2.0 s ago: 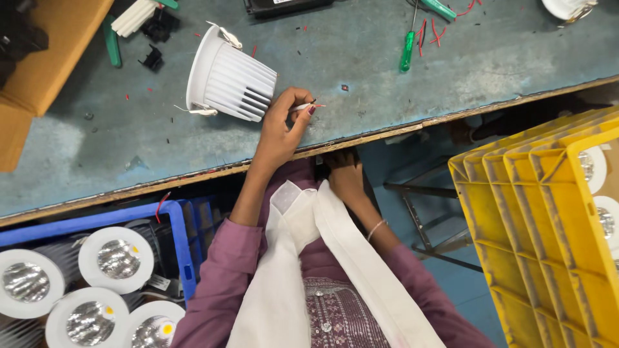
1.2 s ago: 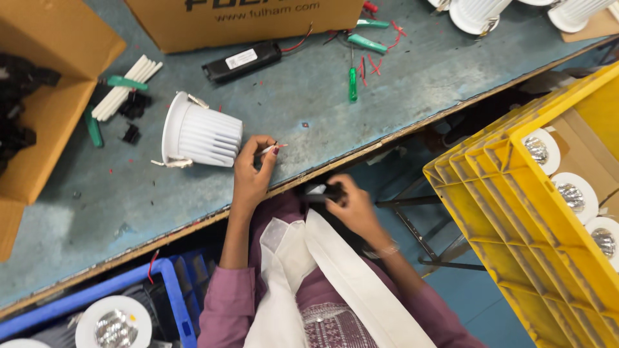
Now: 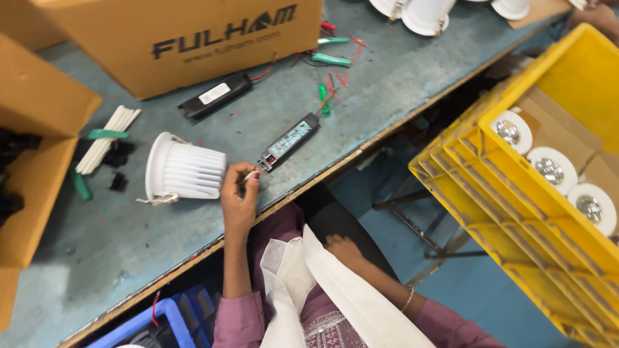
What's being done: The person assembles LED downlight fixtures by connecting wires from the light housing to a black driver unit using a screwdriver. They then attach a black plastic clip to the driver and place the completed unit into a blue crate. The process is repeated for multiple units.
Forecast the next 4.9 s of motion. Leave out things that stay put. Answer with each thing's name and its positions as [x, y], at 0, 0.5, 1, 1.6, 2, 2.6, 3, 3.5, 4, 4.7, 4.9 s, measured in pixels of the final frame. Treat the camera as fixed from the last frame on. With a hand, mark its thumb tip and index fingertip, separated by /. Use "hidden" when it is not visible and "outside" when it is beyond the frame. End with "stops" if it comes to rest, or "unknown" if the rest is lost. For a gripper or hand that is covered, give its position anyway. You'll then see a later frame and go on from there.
black LED driver with wires: [289, 141] [289, 141] [289, 141] [289, 141] [289, 141] [295, 150] [297, 161] stops
green-handled screwdriver: [323, 94] [323, 94] [323, 94] [333, 87] [405, 43] [288, 164] [292, 148] [307, 151] [298, 156] [288, 168] [288, 168]
left hand: [255, 174]/[254, 171] [260, 170]/[259, 168] [263, 170]/[261, 168] [263, 169]/[260, 165] [262, 167]/[258, 163] [260, 190]/[255, 183] [256, 192]/[250, 186] [258, 196]/[253, 189] [259, 197]/[253, 192] stops
right hand: [327, 258]/[327, 249] [333, 224]/[321, 220] [374, 139]/[369, 126] [349, 95]/[336, 92] [410, 31]/[418, 16] [284, 178]/[273, 154] [282, 148]/[289, 155] [320, 120]/[325, 156] [310, 126]/[317, 159] [292, 143]/[307, 168] [293, 143]/[308, 168]

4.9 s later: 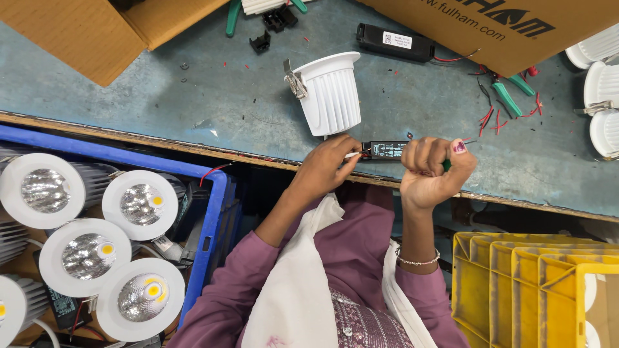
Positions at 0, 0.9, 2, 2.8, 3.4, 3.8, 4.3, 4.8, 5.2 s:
green-handled screwdriver: [443, 163] [439, 162] [418, 154] [409, 149] [406, 145] [408, 141] stops
left hand: [359, 158]/[357, 149] [352, 155]/[350, 146] [333, 151]/[331, 143] [339, 148]/[333, 142] [331, 153]/[329, 146] [331, 150]/[332, 142] [337, 150]/[338, 144] [333, 152]/[330, 147] [337, 145]/[331, 148]
right hand: [461, 145]/[441, 173] [457, 143]/[437, 170] [438, 135]/[419, 162] [427, 130]/[411, 160] [421, 122]/[410, 154] [422, 118]/[410, 150] [421, 119]/[410, 150] stops

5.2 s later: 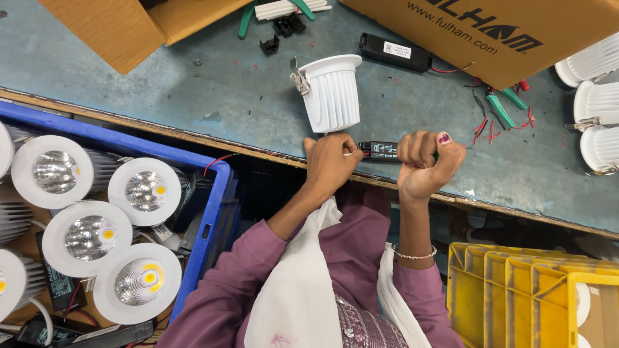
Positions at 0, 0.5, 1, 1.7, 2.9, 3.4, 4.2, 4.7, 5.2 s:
white ribbed downlight housing: [330, 94] [330, 94] [330, 94] [330, 94] [330, 94] [339, 91] [343, 93] [349, 93] [350, 93]
green-handled screwdriver: [434, 155] [436, 152] [463, 150] [420, 145] [458, 110] stops
small black plastic clip: [270, 45] [270, 45] [270, 45] [270, 45] [376, 148] [367, 151] stops
left hand: [359, 153]/[353, 156] [367, 152]/[357, 155] [361, 152]/[357, 153] [280, 76]/[271, 66] [356, 159]/[353, 151] [352, 157]/[349, 152] [353, 160]/[351, 154] [379, 166]/[370, 149] [378, 167]/[369, 149]
right hand: [445, 137]/[432, 165] [449, 134]/[434, 162] [475, 131]/[457, 159] [396, 149]/[405, 134] [380, 163]/[381, 135] [372, 163]/[367, 139] [371, 167]/[370, 145] [377, 174]/[391, 148] [383, 172]/[403, 148]

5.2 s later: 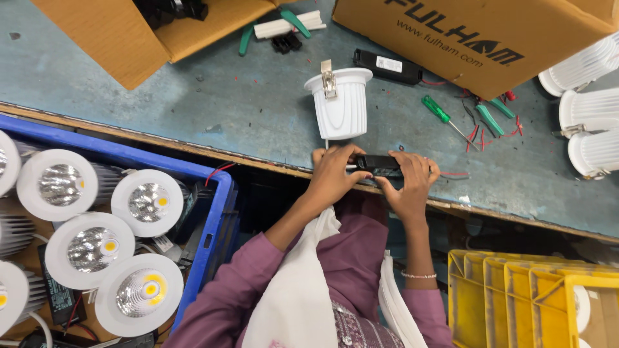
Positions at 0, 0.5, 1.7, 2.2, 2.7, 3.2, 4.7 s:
white ribbed downlight housing: [340, 102] [345, 99] outside outside outside outside hidden
black LED driver with wires: [387, 166] [390, 164] [141, 342] outside [92, 337] [106, 331] hidden
small black plastic clip: [363, 162] [366, 161] [128, 301] [80, 329] [80, 315] [94, 309] hidden
left hand: [369, 172]/[359, 155] [359, 100]/[314, 67] outside outside outside outside [295, 173]/[295, 166]
right hand: [374, 178]/[392, 154] [375, 175]/[395, 153] outside/[145, 336] outside [128, 341]/[83, 321] [139, 329]/[111, 315] [429, 216]/[424, 211]

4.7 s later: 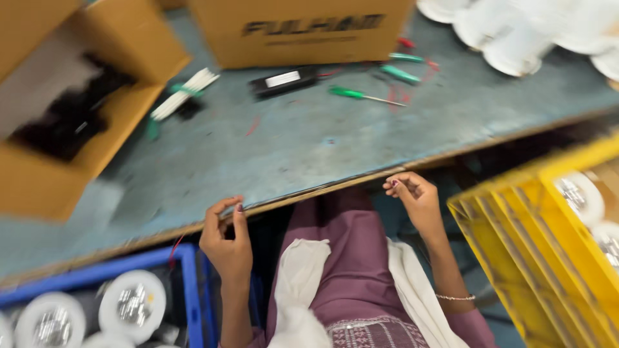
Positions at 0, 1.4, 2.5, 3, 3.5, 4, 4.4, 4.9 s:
white ribbed downlight housing: [517, 48] [524, 45] [235, 143] [222, 131] [213, 139] stops
left hand: [236, 209]/[233, 203] [278, 169]/[281, 167] [220, 136]/[205, 118] [196, 102]/[206, 112] [305, 141]/[304, 126] [305, 138]/[302, 135] [298, 145]/[295, 143] [295, 146]/[292, 146]
right hand: [392, 181]/[387, 179] [507, 42]/[582, 8] [313, 128]/[305, 122] [311, 132]/[308, 127] [317, 131]/[314, 126] [317, 133]/[316, 130] [311, 136]/[309, 134] [309, 139]/[306, 135]

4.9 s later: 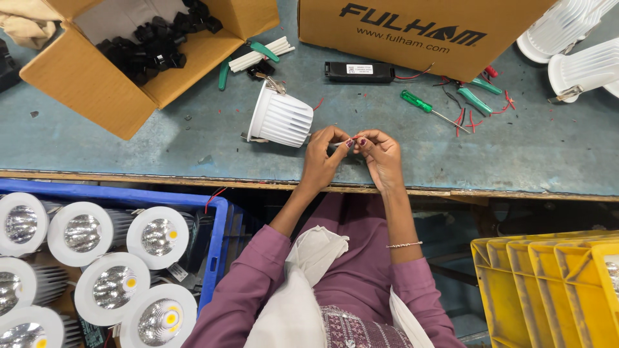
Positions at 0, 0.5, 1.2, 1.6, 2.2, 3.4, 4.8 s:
green-handled screwdriver: [431, 110] [431, 110] [431, 110] [431, 110] [431, 110] [431, 110] [432, 81]
black LED driver with wires: [360, 72] [360, 72] [360, 72] [360, 72] [360, 72] [378, 131] [378, 160]
left hand: [349, 143]/[345, 142] [347, 145]/[348, 141] [350, 151]/[351, 145] [348, 150]/[350, 144] [348, 150]/[350, 144] [342, 143]/[342, 141] [342, 169]/[339, 163]
right hand: [363, 140]/[360, 135] [363, 152]/[362, 150] [363, 156]/[367, 154] [367, 156]/[373, 147] [368, 153]/[366, 157] [377, 138]/[382, 118] [426, 87]/[430, 77]

